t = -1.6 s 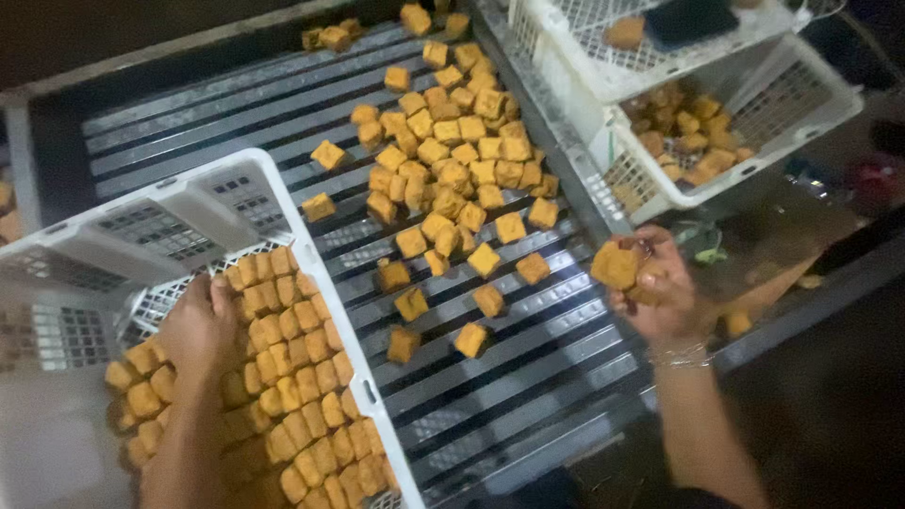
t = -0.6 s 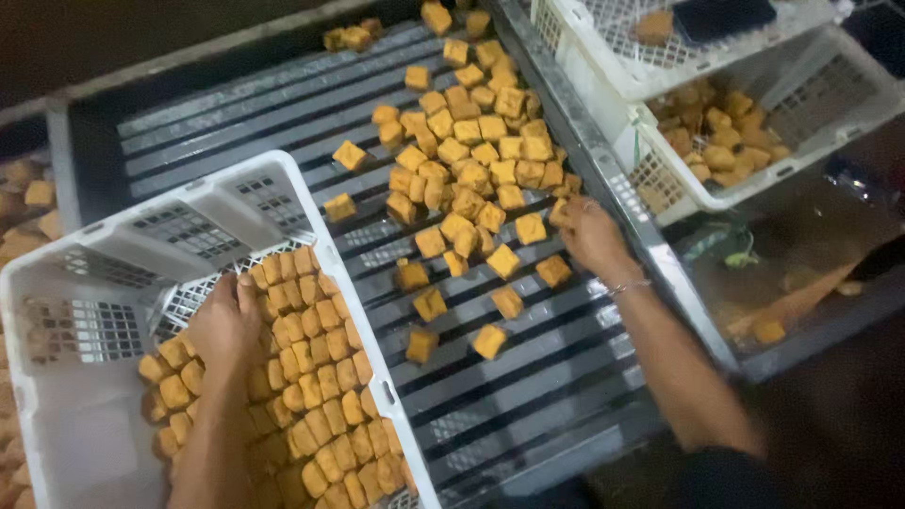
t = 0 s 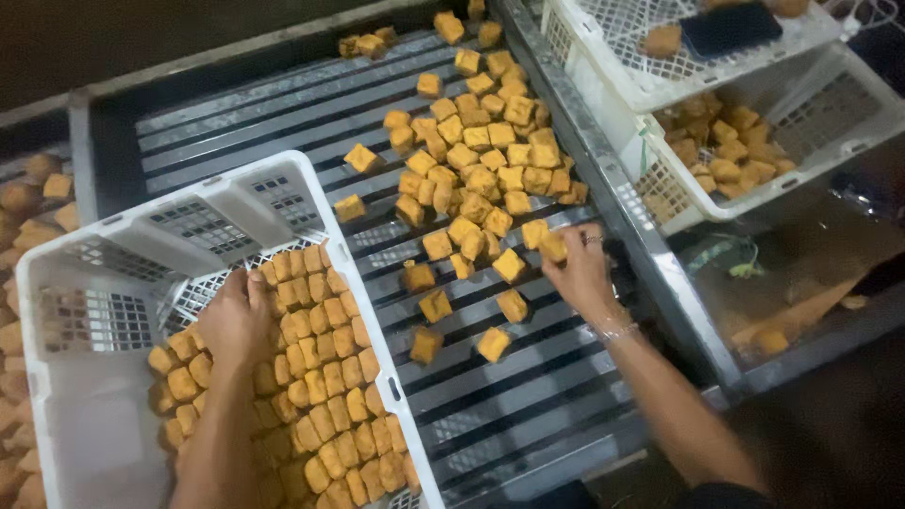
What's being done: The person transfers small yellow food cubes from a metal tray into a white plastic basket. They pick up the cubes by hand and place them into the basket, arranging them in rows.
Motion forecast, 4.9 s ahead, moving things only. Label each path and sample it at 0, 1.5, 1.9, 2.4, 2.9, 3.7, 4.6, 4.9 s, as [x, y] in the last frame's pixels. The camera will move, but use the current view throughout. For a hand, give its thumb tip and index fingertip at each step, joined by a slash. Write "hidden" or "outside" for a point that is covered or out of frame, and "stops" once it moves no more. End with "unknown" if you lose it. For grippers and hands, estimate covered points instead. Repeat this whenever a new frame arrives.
handful of yellow tofu cubes: [556, 246] [511, 178] [491, 176] [359, 164] hidden hidden hidden hidden
handful of yellow tofu cubes: hidden hidden hidden hidden hidden hidden [496, 334] [432, 332]
left hand: [254, 273]/[249, 278] [255, 271]/[244, 269] [238, 265]/[233, 264] [171, 234]/[177, 237] [243, 234]/[239, 255] [271, 247]/[267, 256] [206, 298]/[191, 274] [200, 296]/[189, 278]
right hand: [546, 257]/[557, 233] [499, 204]/[516, 168] [493, 212]/[486, 173] [372, 232]/[387, 173] [271, 277]/[287, 268] [414, 215]/[395, 189] [499, 358]/[492, 327] [441, 353]/[438, 325]

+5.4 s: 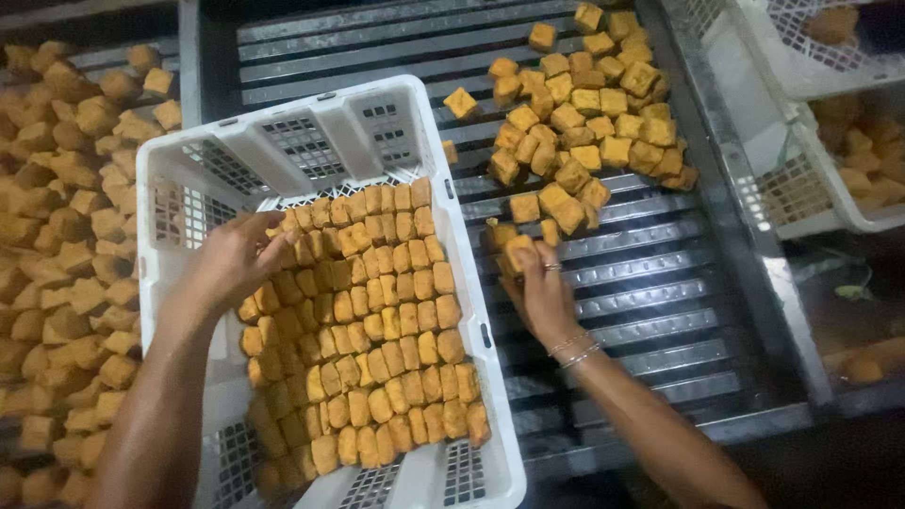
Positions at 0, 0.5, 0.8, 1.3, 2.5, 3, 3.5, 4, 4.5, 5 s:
handful of yellow tofu cubes: [518, 254] [509, 215] [498, 211] [621, 236] [626, 199] [511, 92] [392, 136] [389, 147] [393, 154] [392, 140]
left hand: [295, 240]/[281, 225] [298, 245]/[285, 225] [299, 246]/[288, 228] [302, 253]/[290, 234] [312, 247]/[300, 224] [426, 205]/[413, 197] [445, 197]/[423, 191] [383, 170]/[375, 157] [377, 161]/[370, 171] [389, 173]/[368, 145]
right hand: [507, 278]/[524, 252] [490, 240]/[510, 213] [485, 228]/[500, 197] [607, 262]/[664, 216] [598, 215]/[643, 189] [493, 155]/[487, 101] [418, 152]/[379, 142] [423, 164]/[374, 160] [420, 171]/[407, 165] [591, 32]/[607, 28]

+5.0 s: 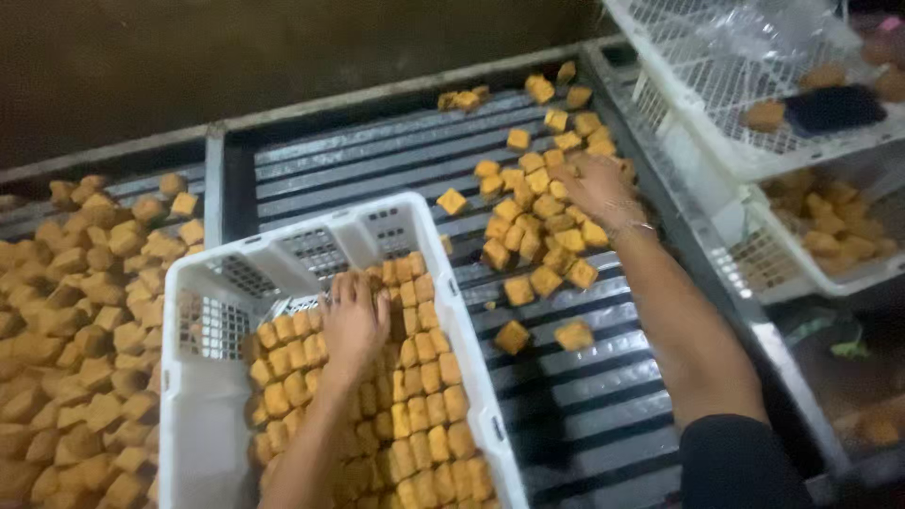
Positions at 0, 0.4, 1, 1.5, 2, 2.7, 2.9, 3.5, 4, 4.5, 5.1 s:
handful of yellow tofu cubes: hidden hidden [582, 418] [613, 288] [647, 264] [621, 293] [626, 295] [612, 287] [576, 248] [553, 257] [520, 268]
left hand: [384, 297]/[366, 274] [384, 309]/[356, 280] [384, 310]/[357, 282] [386, 303]/[358, 276] [385, 306]/[358, 279] [387, 302]/[360, 276] [385, 303]/[359, 277] [384, 303]/[358, 277] [384, 305]/[356, 280] [381, 306]/[354, 280] [392, 328]/[368, 295]
right hand: [552, 172]/[567, 165] [571, 334]/[558, 301] [582, 436]/[585, 401] [611, 293]/[615, 275] [639, 270]/[648, 257] [622, 305]/[630, 285] [615, 311]/[627, 288] [593, 296]/[618, 271] [564, 266]/[582, 244] [539, 284]/[565, 252] [520, 297]/[522, 260]

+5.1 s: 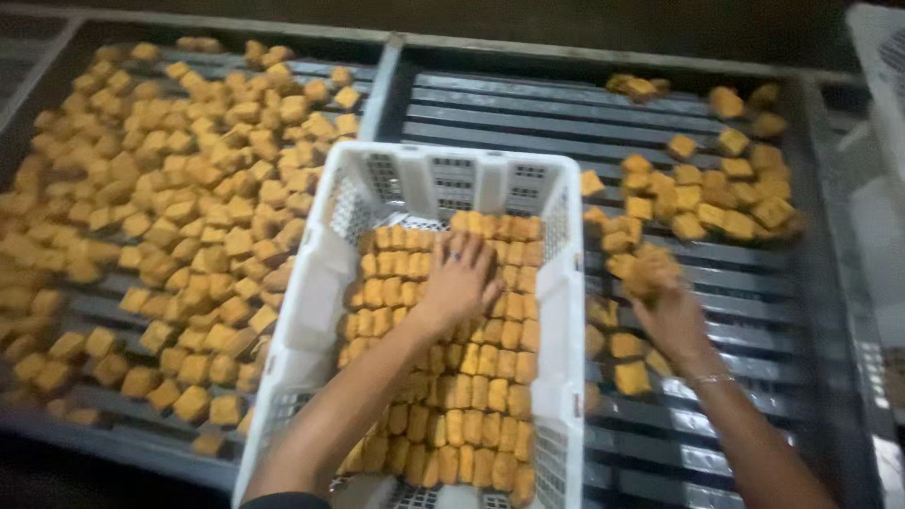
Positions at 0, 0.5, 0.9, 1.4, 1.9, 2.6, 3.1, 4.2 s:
handful of yellow tofu cubes: [649, 273] [424, 187] [395, 204] [413, 198] hidden hidden [388, 215] [388, 215]
left hand: [498, 283]/[486, 245] [459, 282]/[435, 244] [466, 289]/[436, 257] [460, 280]/[441, 242] [401, 191]/[394, 203] [411, 215]/[408, 208] [452, 231]/[425, 201] [309, 257]/[286, 232]
right hand: [632, 301]/[651, 266] [443, 196]/[451, 197] [432, 217]/[394, 211] [441, 209]/[415, 200] [419, 206]/[422, 204] [501, 192]/[483, 172] [634, 258]/[624, 238] [577, 326]/[580, 310]

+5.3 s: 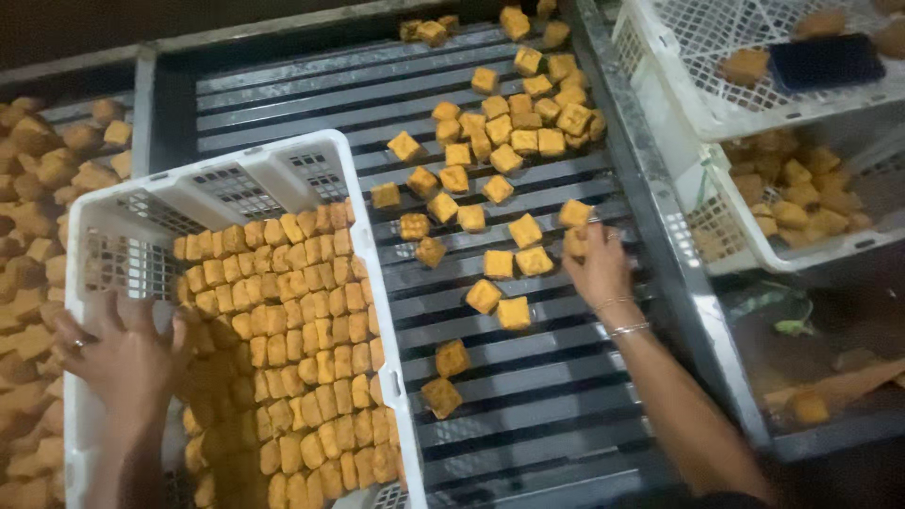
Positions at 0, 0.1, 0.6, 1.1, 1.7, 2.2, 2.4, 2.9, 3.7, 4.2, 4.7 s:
handful of yellow tofu cubes: [575, 243] [581, 223] [536, 222] [503, 261] [475, 299] [485, 256] [365, 376] [380, 494] stops
handful of yellow tofu cubes: hidden hidden hidden hidden hidden hidden hidden hidden [515, 325] [460, 381] [550, 260]
left hand: [175, 325]/[141, 305] [177, 327]/[142, 309] [180, 331]/[143, 311] [184, 325]/[149, 315] [188, 322]/[158, 308] [207, 310]/[202, 296] [255, 339]/[257, 310] outside outside/[330, 488] [326, 504]/[334, 473] outside/[330, 477]
right hand: [564, 255]/[582, 233] [571, 244]/[586, 220] [527, 243]/[551, 211] [501, 286]/[499, 249] [472, 329]/[476, 296] [464, 319]/[495, 250] [409, 438]/[371, 386] [417, 499]/[375, 487] [527, 347]/[508, 327] [476, 390]/[460, 375] [528, 281]/[561, 250]

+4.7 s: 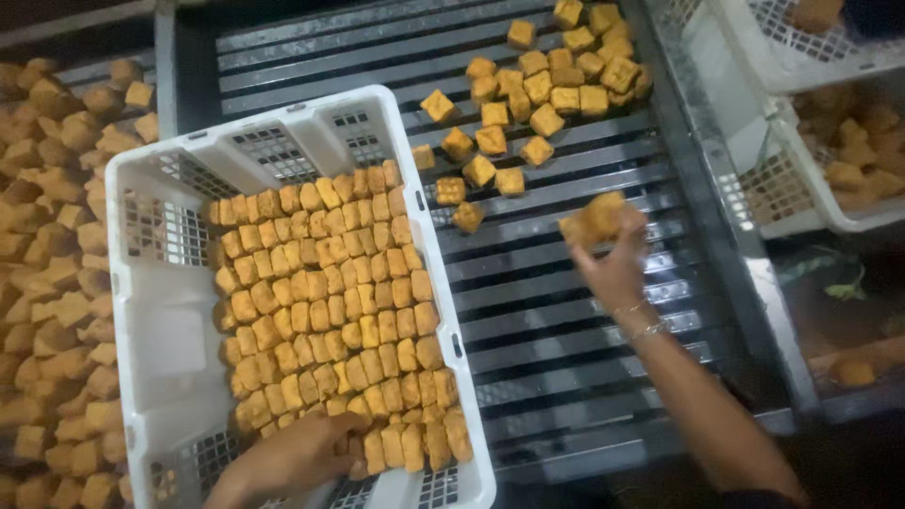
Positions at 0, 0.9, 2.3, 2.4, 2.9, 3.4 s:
handful of yellow tofu cubes: [597, 221] [544, 171] hidden hidden [355, 499] [328, 489]
left hand: [355, 463]/[364, 429] [357, 473]/[372, 435] [260, 458]/[258, 451] [304, 468]/[285, 472] outside outside/[314, 461]
right hand: [571, 243]/[610, 210] [522, 190]/[557, 155] [337, 482]/[338, 475] [343, 497]/[344, 486] [364, 492]/[352, 471] [361, 259]/[348, 223]

